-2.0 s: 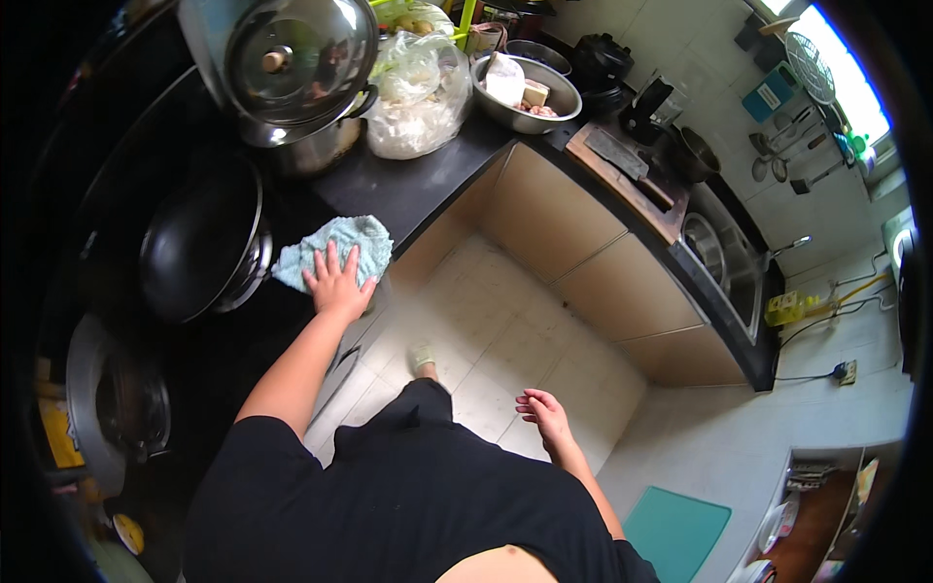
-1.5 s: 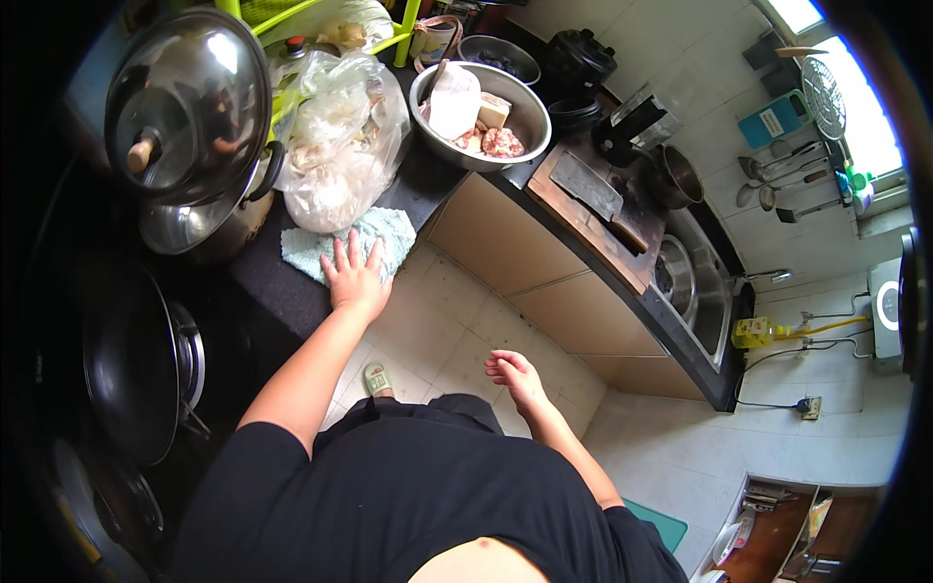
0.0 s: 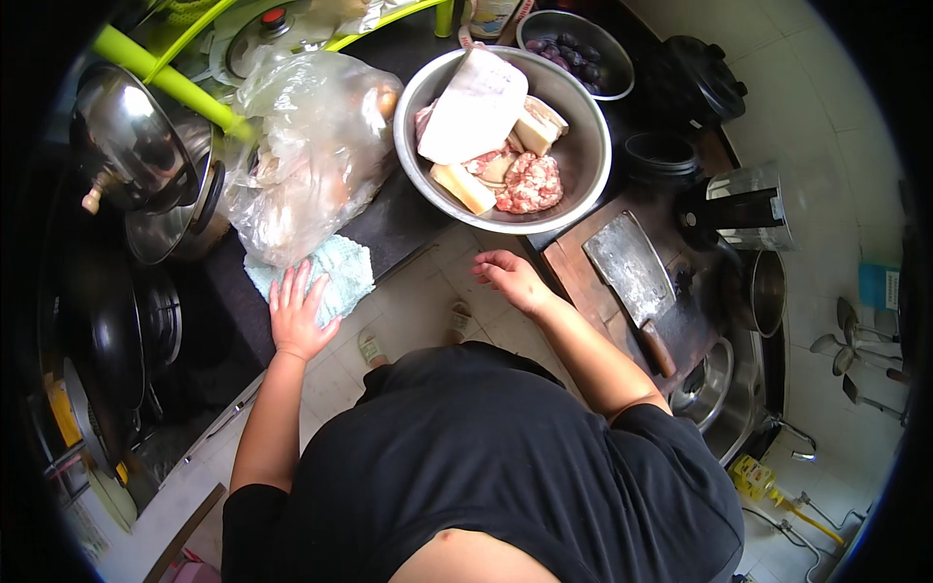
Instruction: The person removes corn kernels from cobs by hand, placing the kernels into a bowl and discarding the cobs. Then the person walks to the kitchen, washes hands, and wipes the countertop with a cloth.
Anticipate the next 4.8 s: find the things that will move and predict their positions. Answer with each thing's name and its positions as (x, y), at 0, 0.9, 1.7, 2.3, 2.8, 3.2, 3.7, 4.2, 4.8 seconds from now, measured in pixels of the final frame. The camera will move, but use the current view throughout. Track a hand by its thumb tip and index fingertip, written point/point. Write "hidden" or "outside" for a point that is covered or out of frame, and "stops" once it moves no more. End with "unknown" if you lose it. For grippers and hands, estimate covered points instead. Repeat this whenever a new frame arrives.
light blue cloth: (313, 277) (315, 274) (277, 294) (206, 365) stops
steel pot lid with wooden knob: (134, 141) (134, 141) (134, 141) (126, 135) (93, 199) (258, 287) (573, 481) (694, 443) (739, 403)
left hand: (334, 317)/(325, 277) (340, 318)/(329, 276) (316, 329)/(294, 290) (237, 371)/(212, 357) (238, 374)/(213, 356) (239, 368)/(206, 350) (420, 526)/(459, 495) (629, 496)/(648, 470) (735, 399)/(735, 393)
right hand: (485, 268)/(477, 261) (467, 271)/(460, 265) (360, 299)/(360, 287) (116, 179)/(100, 162) (85, 243)/(71, 239) (282, 385)/(280, 373) (568, 523)/(598, 528) (648, 513)/(670, 504) (690, 454)/(694, 451)

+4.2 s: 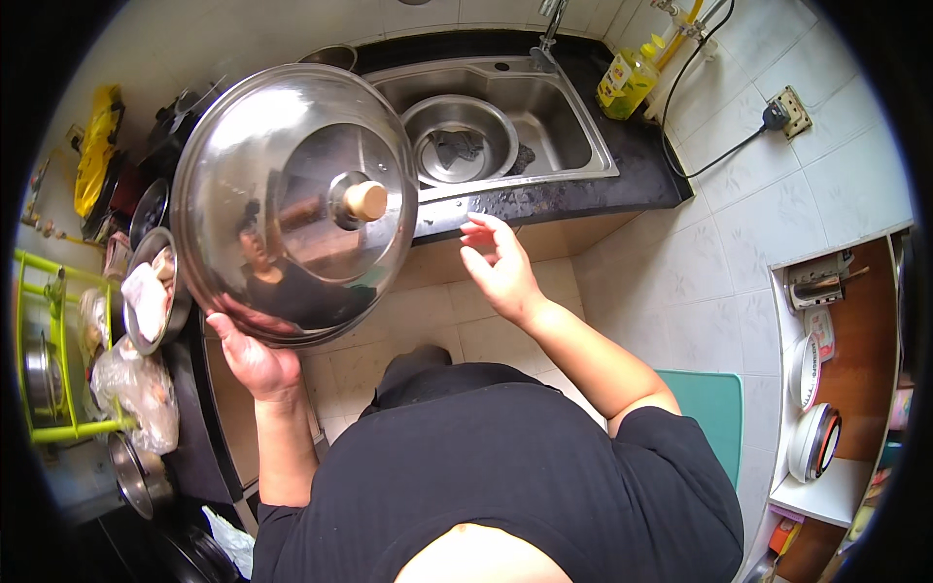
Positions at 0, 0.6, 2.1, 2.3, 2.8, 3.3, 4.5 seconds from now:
steel pot lid with wooden knob: (296, 204) (400, 103) (485, 93) (490, 97) (477, 103) (487, 88) (474, 124)
left hand: (209, 321)/(222, 290) (315, 136)/(330, 129) (446, 93)/(455, 109) (457, 93)/(462, 105) (443, 99)/(449, 111) (448, 101)/(446, 110) (480, 175)/(472, 168)
right hand: (465, 255)/(472, 217) (542, 162)/(547, 156) (464, 69)/(463, 59) (482, 57)/(484, 50) (464, 78)/(467, 74) (512, 58)/(513, 61) (528, 63)/(530, 64)

